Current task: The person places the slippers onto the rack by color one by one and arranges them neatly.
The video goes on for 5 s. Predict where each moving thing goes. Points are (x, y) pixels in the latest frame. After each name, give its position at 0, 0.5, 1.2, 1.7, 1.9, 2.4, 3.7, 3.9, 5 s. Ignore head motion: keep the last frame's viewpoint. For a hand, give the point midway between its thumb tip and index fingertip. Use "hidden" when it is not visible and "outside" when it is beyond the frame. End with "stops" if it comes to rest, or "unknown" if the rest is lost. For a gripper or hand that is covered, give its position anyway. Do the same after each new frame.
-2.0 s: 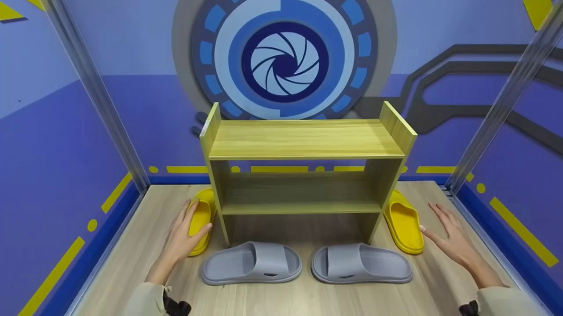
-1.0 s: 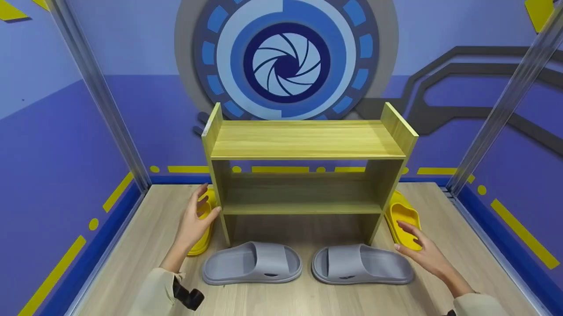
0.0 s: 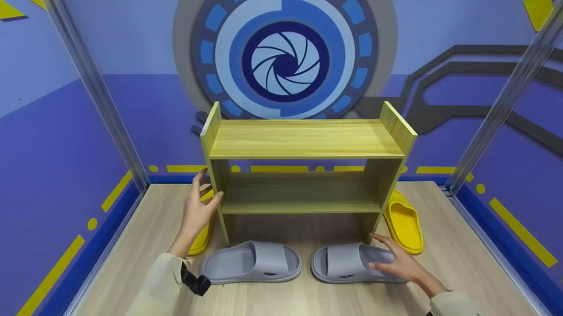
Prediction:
gray slide slipper: (361, 264) (361, 264) (360, 264) (361, 266) (362, 266) (364, 260) (373, 232) (373, 226) (372, 177)
right hand: (374, 251) (366, 257) (364, 262) (364, 264) (365, 264) (369, 257) (380, 231) (380, 225) (386, 180)

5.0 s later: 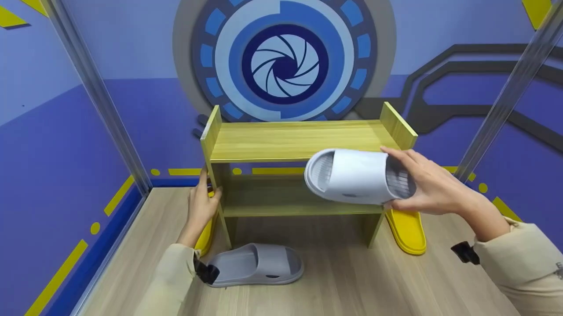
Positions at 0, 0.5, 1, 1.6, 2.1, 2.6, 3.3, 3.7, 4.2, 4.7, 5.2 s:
gray slide slipper: (373, 178) (366, 154) (360, 148) (357, 149) (345, 146) (334, 141) stops
right hand: (387, 181) (377, 153) (367, 140) (364, 142) (347, 138) (338, 134) (333, 130) (334, 129) (362, 109) (407, 112) (405, 141)

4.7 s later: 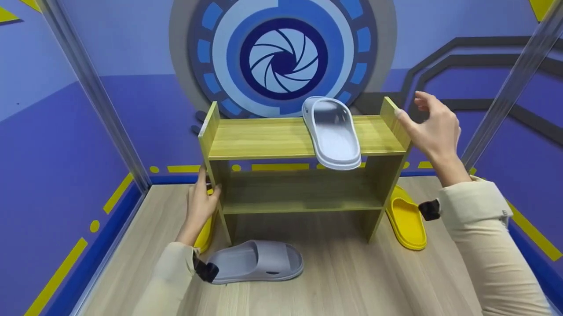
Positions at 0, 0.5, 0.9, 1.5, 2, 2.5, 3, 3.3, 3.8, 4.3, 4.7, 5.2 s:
left hand: (218, 176) (218, 177) (218, 177) (219, 180) (230, 200) (259, 233) (259, 252) (257, 258) (253, 261) stops
right hand: (408, 107) (406, 136) (404, 142) stops

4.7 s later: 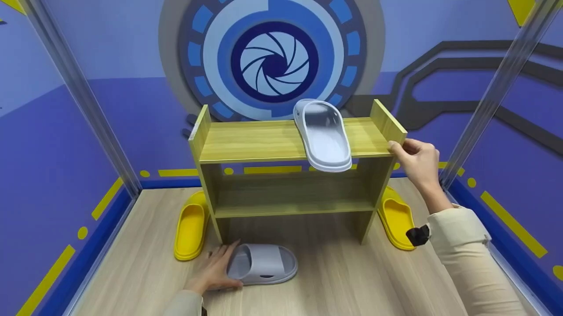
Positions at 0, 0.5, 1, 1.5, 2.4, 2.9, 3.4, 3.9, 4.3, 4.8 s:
gray slide slipper: (247, 266) (248, 268) (250, 266) (258, 259) (265, 245) (268, 241) (268, 231) (261, 215) (252, 204) (247, 189)
left hand: (244, 264) (244, 267) (245, 265) (252, 259) (257, 246) (262, 242) (261, 232) (250, 217) (241, 205) (233, 191)

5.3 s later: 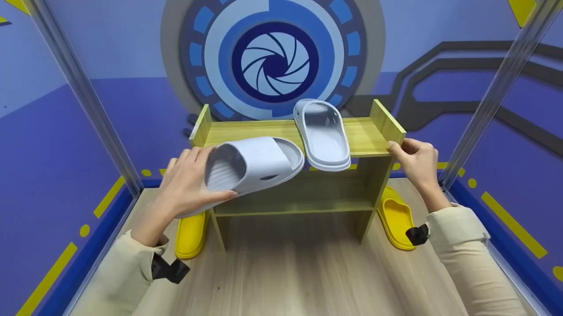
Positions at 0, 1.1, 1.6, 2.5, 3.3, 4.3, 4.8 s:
gray slide slipper: (242, 170) (250, 143) (252, 139) (250, 142) (259, 144) (267, 135) (266, 135)
left hand: (231, 173) (245, 146) (249, 141) (235, 163) (249, 167) (263, 155) (247, 150)

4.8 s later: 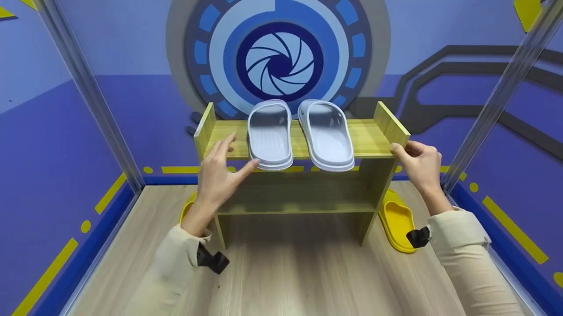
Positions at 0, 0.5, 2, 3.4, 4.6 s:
left hand: (251, 149) (208, 148) (214, 179) (188, 232) (192, 246)

